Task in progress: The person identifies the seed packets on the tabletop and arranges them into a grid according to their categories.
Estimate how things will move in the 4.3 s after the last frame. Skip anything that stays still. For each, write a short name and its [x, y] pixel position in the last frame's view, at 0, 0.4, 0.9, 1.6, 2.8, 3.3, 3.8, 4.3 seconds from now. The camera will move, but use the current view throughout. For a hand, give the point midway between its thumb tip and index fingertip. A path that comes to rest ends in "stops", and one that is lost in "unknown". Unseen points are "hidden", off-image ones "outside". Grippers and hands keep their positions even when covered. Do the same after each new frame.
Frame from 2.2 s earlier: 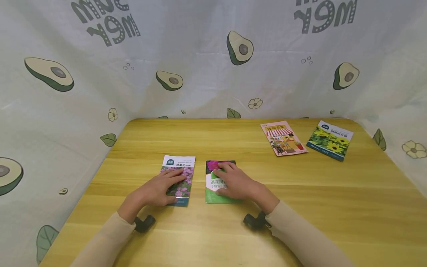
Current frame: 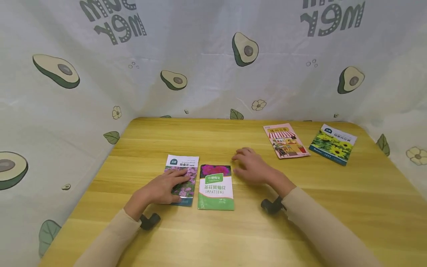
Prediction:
right hand: [242, 165] [268, 143] [285, 141] [285, 142] [286, 145] [286, 145] [284, 145] [281, 146]

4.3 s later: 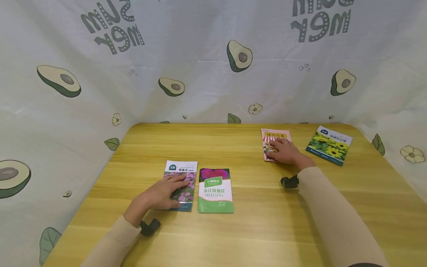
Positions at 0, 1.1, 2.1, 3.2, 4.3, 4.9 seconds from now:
pink seed packet with striped awning illustration: [278, 145] [270, 146] [262, 146] [255, 145] [252, 146] [252, 146]
right hand: [278, 148] [270, 148] [264, 148] [256, 148] stops

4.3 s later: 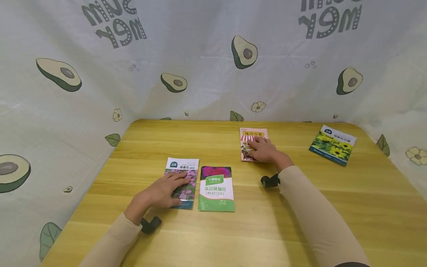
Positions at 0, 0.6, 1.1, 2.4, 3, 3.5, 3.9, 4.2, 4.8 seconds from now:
pink seed packet with striped awning illustration: [255, 145] [255, 144] [254, 144] [245, 145] [243, 145] [238, 145] [234, 145] [231, 145] [226, 145]
right hand: [257, 146] [257, 147] [255, 147] [249, 148] [247, 148] [241, 147] [238, 147] [235, 147] [231, 148]

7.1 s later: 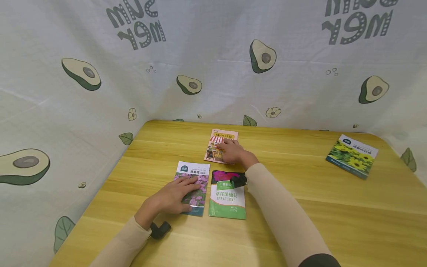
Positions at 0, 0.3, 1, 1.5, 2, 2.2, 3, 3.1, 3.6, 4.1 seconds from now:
pink seed packet with striped awning illustration: [222, 146] [219, 146] [212, 145] [208, 145] [201, 145] stops
right hand: [228, 150] [225, 150] [221, 149] [216, 149] [209, 149] [207, 148] [231, 135] [239, 134] [284, 135] [324, 143]

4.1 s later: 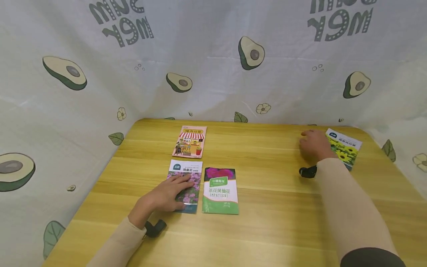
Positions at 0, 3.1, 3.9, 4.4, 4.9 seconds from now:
right hand: [312, 137] [341, 151] stops

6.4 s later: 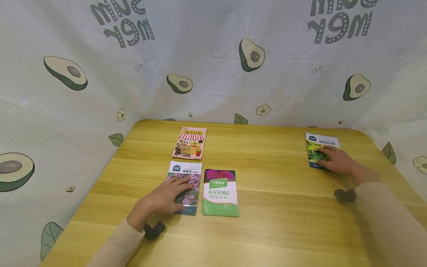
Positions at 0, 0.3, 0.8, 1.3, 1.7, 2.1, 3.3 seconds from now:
yellow sunflower seed packet: [324, 151] [321, 152] [317, 152] [312, 152] [309, 153] [307, 152] [300, 153]
right hand: [329, 156] [325, 156] [321, 157] [317, 157] [313, 157] [310, 157] [305, 158]

